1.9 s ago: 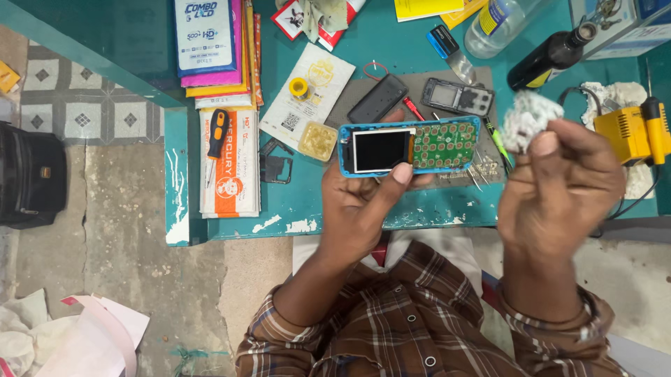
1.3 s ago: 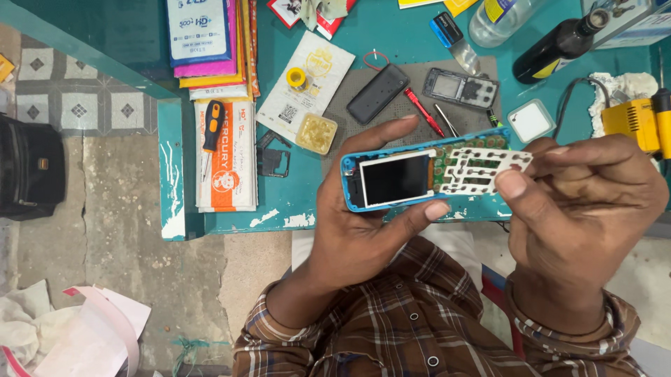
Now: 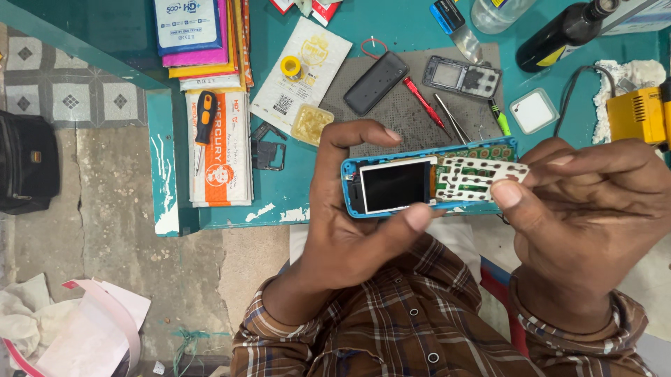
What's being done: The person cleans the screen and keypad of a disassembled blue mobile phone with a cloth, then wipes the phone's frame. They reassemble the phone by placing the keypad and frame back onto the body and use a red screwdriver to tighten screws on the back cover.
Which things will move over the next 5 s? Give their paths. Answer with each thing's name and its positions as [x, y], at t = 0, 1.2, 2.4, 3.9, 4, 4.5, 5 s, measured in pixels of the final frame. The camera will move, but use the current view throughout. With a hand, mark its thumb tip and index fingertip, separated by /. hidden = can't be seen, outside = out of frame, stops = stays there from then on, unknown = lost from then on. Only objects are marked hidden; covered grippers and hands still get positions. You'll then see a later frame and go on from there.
blue mobile phone body: [430, 179] [443, 180] [440, 183] [445, 184] [446, 184] [449, 183] [453, 181]
left hand: [419, 210]/[387, 146] [439, 199]/[428, 166] [441, 205]/[423, 171] [449, 208]/[428, 172] [450, 207]/[428, 172] [453, 206]/[430, 172] [458, 204]/[432, 169]
right hand: [505, 178]/[549, 169] [517, 174]/[569, 174] [506, 178]/[559, 174] [512, 190]/[564, 189] stops

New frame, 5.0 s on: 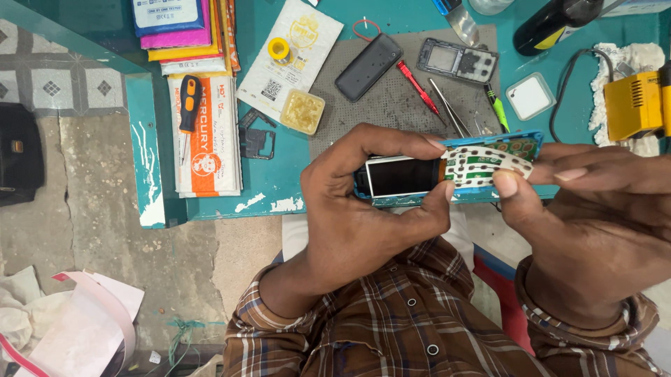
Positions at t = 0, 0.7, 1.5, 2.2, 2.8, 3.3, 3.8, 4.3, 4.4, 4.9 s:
blue mobile phone body: [447, 170] [448, 170] [450, 173] [450, 174] [454, 175] [442, 174] [433, 175] [432, 176] [433, 175] [426, 169]
white keypad membrane: [488, 168] [489, 168] [491, 172] [492, 170] [496, 169] [480, 170] [472, 172] [470, 174] [471, 173] [464, 159]
left hand: [452, 193]/[425, 158] [455, 193]/[427, 160] [457, 195]/[429, 163] [459, 196]/[429, 165] [459, 196]/[442, 166] [449, 193]/[423, 165] [442, 195]/[414, 167] [440, 197]/[412, 169] [440, 196]/[412, 168] [437, 191]/[402, 154]
right hand: [506, 178]/[563, 178] [507, 182]/[561, 185] [506, 186]/[563, 182] [500, 182]/[594, 161] [476, 157]/[507, 122] [477, 161]/[496, 116] [475, 163]/[478, 128] [503, 160]/[485, 131] [503, 157]/[490, 123] [468, 161]/[523, 123]

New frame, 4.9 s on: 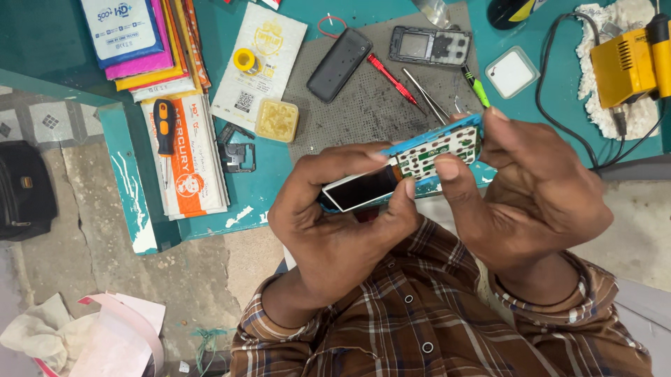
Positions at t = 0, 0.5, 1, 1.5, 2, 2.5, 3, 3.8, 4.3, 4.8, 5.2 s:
blue mobile phone body: [402, 168] [403, 171] [403, 175] [404, 174] [398, 157] [396, 157] [401, 163] [401, 104] stops
white keypad membrane: [438, 153] [442, 163] [448, 167] [445, 167] [435, 149] [431, 151] [437, 154] [423, 131] [408, 134] stops
left hand: [415, 188]/[372, 156] [413, 173]/[384, 145] [417, 178]/[371, 167] [417, 172]/[373, 162] [403, 153]/[361, 148] [399, 154]/[357, 150] [407, 158]/[363, 152] [393, 125]/[371, 81] [393, 131]/[380, 84] [392, 133]/[380, 85] [395, 128]/[381, 87]
right hand: [446, 153]/[495, 108] [469, 148]/[473, 114] [486, 140]/[474, 120] [468, 151]/[474, 128] [440, 173]/[463, 114] [468, 155]/[468, 118] [460, 152]/[461, 125] [426, 134]/[425, 118] [399, 139]/[393, 120] [398, 160]/[393, 124] [415, 145]/[398, 119]

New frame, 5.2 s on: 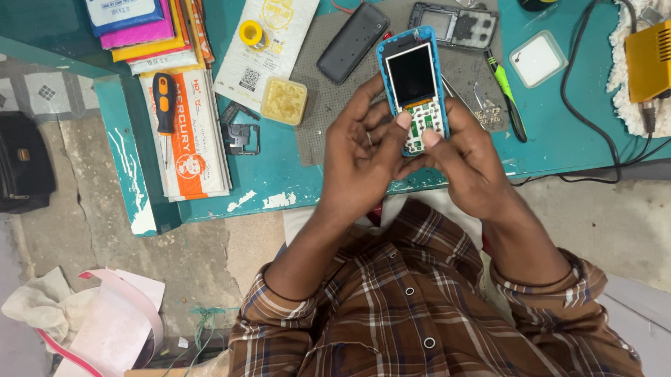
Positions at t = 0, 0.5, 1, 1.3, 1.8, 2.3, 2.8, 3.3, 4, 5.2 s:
blue mobile phone body: [414, 91] [405, 95] [406, 99] [396, 110] [397, 113] [400, 106] [401, 96] [397, 97] [388, 103] [394, 104]
white keypad membrane: [423, 126] [414, 128] [413, 133] [410, 140] [412, 145] [415, 136] [413, 125] [410, 124] [402, 130] [411, 130]
left hand: [408, 115]/[395, 69] [416, 115]/[395, 77] [415, 115]/[394, 73] [423, 117]/[395, 80] [422, 122]/[399, 79] [407, 127]/[409, 112] [414, 135]/[405, 99] [410, 128]/[402, 107] [414, 115]/[418, 95] [404, 118]/[405, 106]
right hand: [428, 134]/[411, 106] [416, 138]/[401, 109] [426, 151]/[407, 112] [429, 134]/[404, 120] [425, 157]/[399, 117] [431, 139]/[409, 107] [416, 145]/[412, 94] [417, 137]/[407, 102] [421, 136]/[403, 114] [418, 142]/[416, 109]

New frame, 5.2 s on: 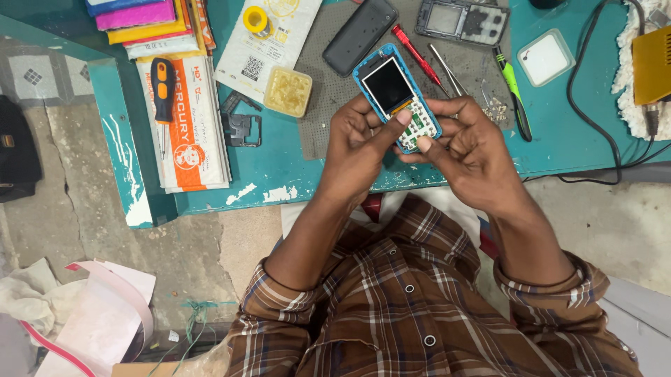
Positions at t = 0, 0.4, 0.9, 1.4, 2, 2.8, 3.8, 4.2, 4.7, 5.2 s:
blue mobile phone body: [397, 99] [405, 93] [404, 92] [407, 89] [405, 89] [401, 93] [408, 84] [409, 82] [404, 77] [408, 73]
white keypad membrane: [414, 126] [418, 119] [416, 119] [418, 116] [417, 116] [415, 119] [418, 114] [419, 114] [411, 110] [406, 104]
left hand: [408, 114]/[408, 102] [407, 117]/[410, 104] [404, 116]/[401, 84] [406, 116]/[408, 96] [414, 109]/[406, 90] [427, 105]/[413, 82] [407, 119]/[406, 101] [407, 118]/[405, 99] [399, 108]/[398, 86] [403, 110]/[412, 102]
right hand: [421, 138]/[420, 105] [414, 134]/[425, 95] [411, 139]/[427, 86] [414, 135]/[430, 86] [424, 127]/[424, 85] [433, 120]/[420, 91] [412, 137]/[434, 86] [424, 130]/[434, 89] [423, 124]/[422, 88] [416, 120]/[413, 88]

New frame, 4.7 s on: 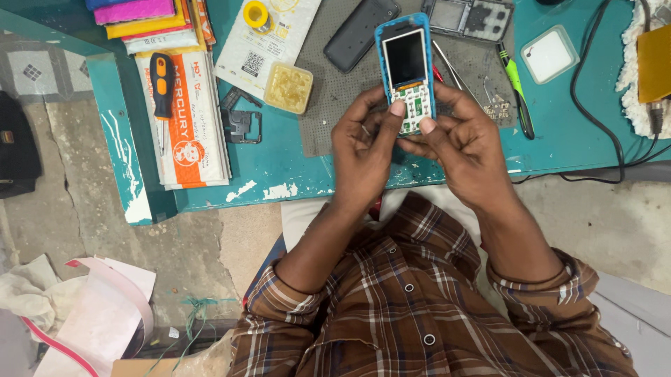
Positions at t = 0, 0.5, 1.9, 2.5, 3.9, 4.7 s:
blue mobile phone body: [406, 74] [410, 70] [419, 65] [405, 87] [396, 100] [393, 107]
white keypad membrane: [412, 108] [408, 101] [412, 99] [412, 118] [407, 130] [406, 134]
left hand: [400, 105]/[399, 83] [405, 107]/[413, 99] [396, 97]/[406, 109] [419, 118]/[422, 108] [406, 122]/[405, 109] [392, 125]/[397, 122]
right hand: [424, 122]/[423, 85] [417, 117]/[415, 85] [420, 116]/[413, 81] [429, 116]/[413, 96] [424, 127]/[408, 108] [407, 153]/[402, 119]

